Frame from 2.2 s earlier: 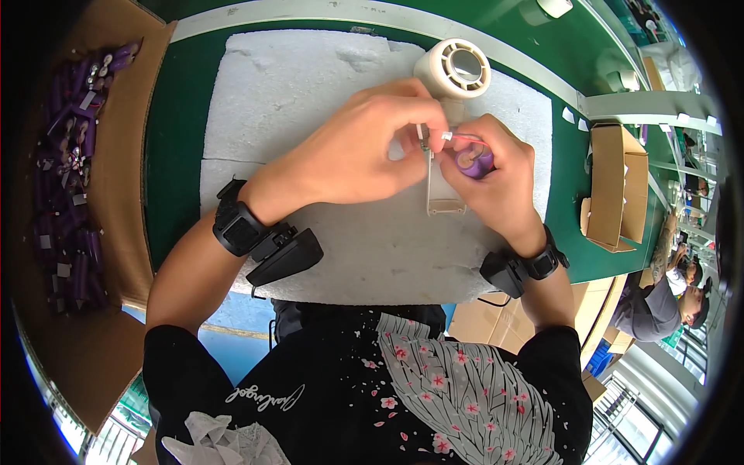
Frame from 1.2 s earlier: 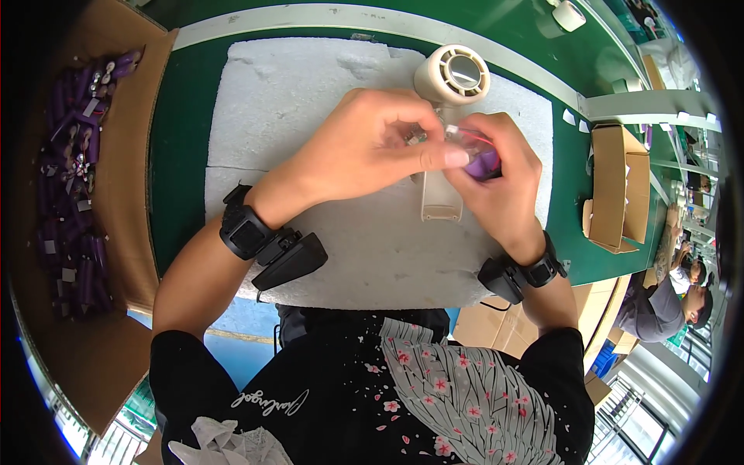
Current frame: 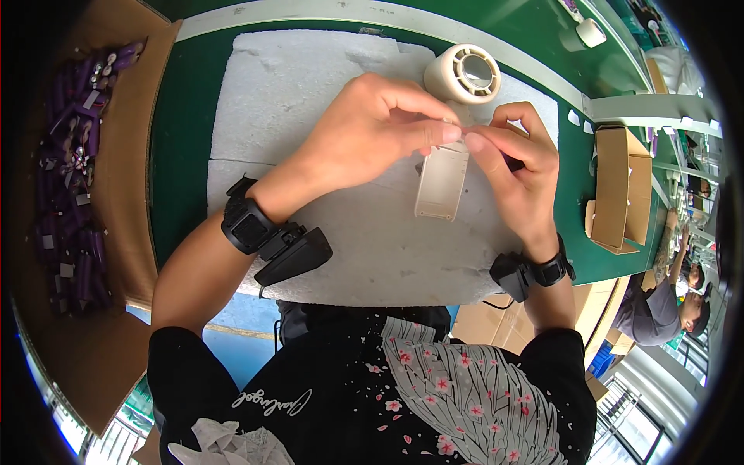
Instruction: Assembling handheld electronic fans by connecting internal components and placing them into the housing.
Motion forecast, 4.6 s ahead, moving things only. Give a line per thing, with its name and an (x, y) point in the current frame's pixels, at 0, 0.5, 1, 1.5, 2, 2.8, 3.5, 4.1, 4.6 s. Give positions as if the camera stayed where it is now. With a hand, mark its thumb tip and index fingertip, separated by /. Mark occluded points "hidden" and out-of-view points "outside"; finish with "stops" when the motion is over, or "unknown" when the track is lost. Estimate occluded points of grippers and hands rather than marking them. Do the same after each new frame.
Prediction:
purple battery pack: (513, 160) (509, 161) (506, 163) (501, 167) (501, 165) (497, 163) (499, 158) (493, 154) (503, 156)
small green circuit board: hidden (433, 115) (426, 118) (431, 113) (439, 112) (458, 124) stops
left hand: (451, 134)/(455, 128) (453, 134)/(455, 129) (433, 138)/(449, 127) (427, 143)/(451, 110) (432, 142)/(448, 105) (426, 136)/(459, 108) (425, 133)/(451, 115) (425, 131)/(452, 116) (434, 150)/(453, 112)
right hand: (464, 142)/(465, 129) (462, 141)/(463, 127) (464, 144)/(462, 130) (458, 149)/(455, 131) (457, 148)/(457, 133) (451, 144)/(471, 117) (453, 143)/(472, 121) (454, 142)/(460, 105) (466, 136)/(468, 114)

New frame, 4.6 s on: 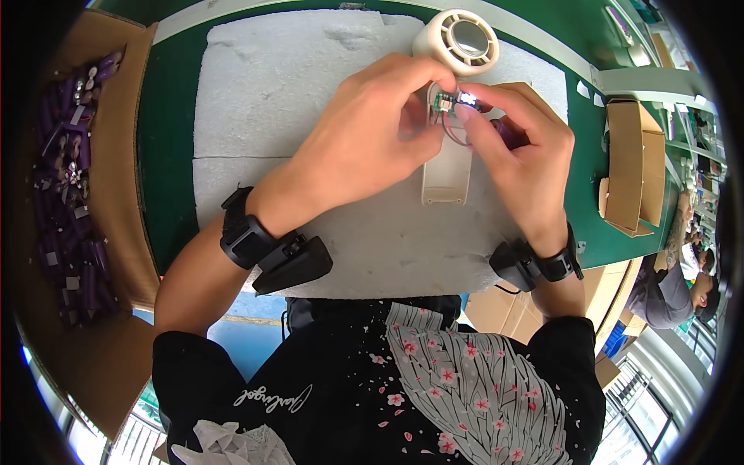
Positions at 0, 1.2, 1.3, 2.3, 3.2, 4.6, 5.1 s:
white handheld fan housing: (453, 84) (452, 77) (457, 72) (439, 54) stops
purple battery pack: (507, 133) (507, 128) (510, 130) (514, 145) (491, 168) (450, 149) (448, 144)
small green circuit board: (456, 102) (450, 104) (443, 111) (424, 92) (438, 90) stops
left hand: (431, 129)/(448, 86) (428, 122)/(452, 90) (429, 128)/(457, 100) (410, 106)/(431, 79) (427, 109)/(441, 78) (415, 102)/(445, 82) (414, 101)/(445, 81)
right hand: (464, 113)/(466, 88) (469, 110)/(471, 88) (471, 111)/(473, 91) (536, 206)/(459, 88) (493, 238)/(459, 97) (457, 191)/(445, 130) (454, 187)/(449, 139)

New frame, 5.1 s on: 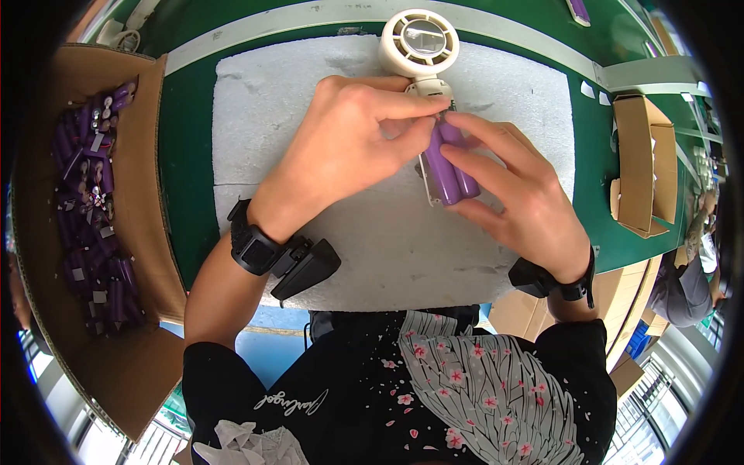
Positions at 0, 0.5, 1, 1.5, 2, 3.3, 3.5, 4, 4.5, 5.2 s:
white handheld fan housing: (427, 85) (402, 77) (423, 68) (421, 121) (361, 138) outside stops
purple battery pack: (449, 164) (443, 160) (446, 155) (461, 192) (460, 190) outside outside hidden hidden hidden
small green circuit board: (443, 112) (432, 113) (439, 112) (449, 142) (455, 133) hidden hidden hidden hidden hidden
white handheld fan housing: hidden hidden hidden outside outside (477, 2) (567, 73) (597, 125) stops
white handheld fan housing: hidden hidden hidden (133, 22) (133, 22) (133, 22) (133, 22) (133, 22) outside (379, 146)
left hand: (417, 121)/(445, 98) (426, 138)/(440, 102) (435, 155)/(444, 103) (452, 174)/(468, 128) (455, 171)/(474, 128) (450, 98)/(453, 94) (444, 99)/(445, 95) (465, 101)/(440, 118) (439, 49)/(435, 104) (469, 106)/(469, 90)
right hand: (462, 201)/(452, 156) (459, 201)/(460, 170) (454, 203)/(458, 159) (458, 152)/(460, 144) (465, 217)/(461, 154) (495, 27)/outside (576, 129)/(562, 65) outside outside (496, 89)/(507, 95)

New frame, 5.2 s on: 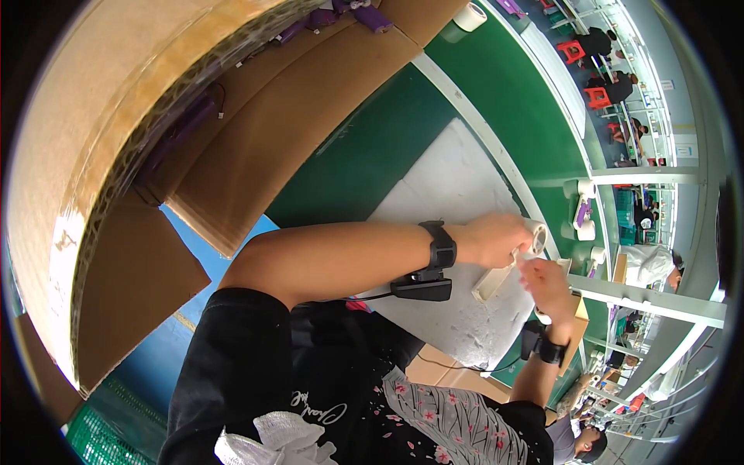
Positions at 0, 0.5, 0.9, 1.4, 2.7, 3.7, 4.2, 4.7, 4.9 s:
white handheld fan housing: (517, 256) (507, 263) (506, 272) (513, 264) (514, 251) stops
small green circuit board: hidden hidden hidden hidden (487, 256) (501, 248) stops
left hand: (511, 256)/(517, 249) (500, 263)/(514, 257) (503, 266)/(518, 262) (497, 262)/(506, 254) (489, 270)/(499, 255) (491, 267)/(506, 254) (494, 265)/(505, 259) stops
right hand: (527, 257)/(523, 261) (382, 40)/(378, 18) (416, 10)/outside (544, 155)/(530, 147) (502, 274)/(513, 276) (491, 271)/(501, 271) (488, 274)/(498, 271) (491, 278)/(497, 271) (495, 277)/(500, 269)

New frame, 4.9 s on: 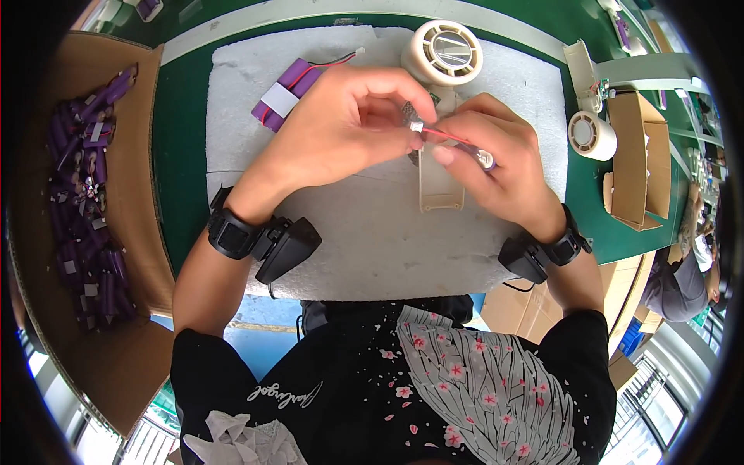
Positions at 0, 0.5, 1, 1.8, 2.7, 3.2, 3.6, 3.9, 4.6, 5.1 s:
white handheld fan housing: (442, 91) (444, 91) (441, 97) (447, 94) (446, 94) (444, 91) (446, 95) (445, 97) (444, 102) (446, 105)
purple battery pack: (479, 157) (496, 166) (494, 161) (489, 153) (493, 150) (494, 148) (493, 144) (494, 143) (494, 137) (492, 133)
small green circuit board: (412, 116) (417, 112) (423, 109) (412, 120) (426, 111) (440, 110) (446, 108) (447, 111) (451, 108) (453, 108)
left hand: (410, 140)/(426, 124) (426, 149)/(428, 132) (420, 136)/(414, 137) (415, 146)/(433, 118) (419, 139)/(430, 102) (415, 131)/(447, 97) (411, 126)/(441, 94) (414, 124)/(434, 98) stops
right hand: (440, 153)/(437, 139) (456, 152)/(455, 146) (453, 139)/(448, 128) (444, 148)/(438, 138) (448, 144)/(447, 137) (451, 132)/(457, 120) (444, 126)/(462, 98) (442, 129)/(463, 105) (444, 125)/(457, 93) (449, 121)/(447, 87)

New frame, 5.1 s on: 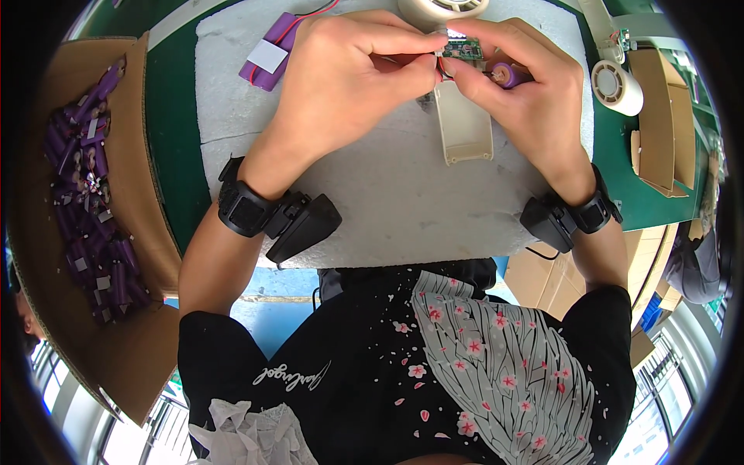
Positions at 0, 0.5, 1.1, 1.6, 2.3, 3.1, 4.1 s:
white handheld fan housing: (453, 46) (456, 46) (457, 45) (459, 47) (454, 51) (437, 29) (437, 28)
purple battery pack: (508, 74) (520, 80) (521, 71) (527, 83) (521, 80) (495, 85) (505, 96)
small green circuit board: (462, 48) (458, 50) (457, 48) (462, 59) (462, 65) (439, 52) (436, 60)
left hand: (417, 62)/(440, 42) (427, 68)/(444, 44) (437, 71)/(449, 35) (444, 85)/(453, 40) (439, 70)/(459, 38) (419, 73)/(447, 42) (417, 76)/(446, 50)
right hand: (458, 62)/(451, 25) (464, 63)/(463, 32) (470, 56)/(465, 30) (469, 67)/(466, 41) (467, 62)/(473, 35) (474, 104)/(487, 65) (521, 114)/(517, 86)

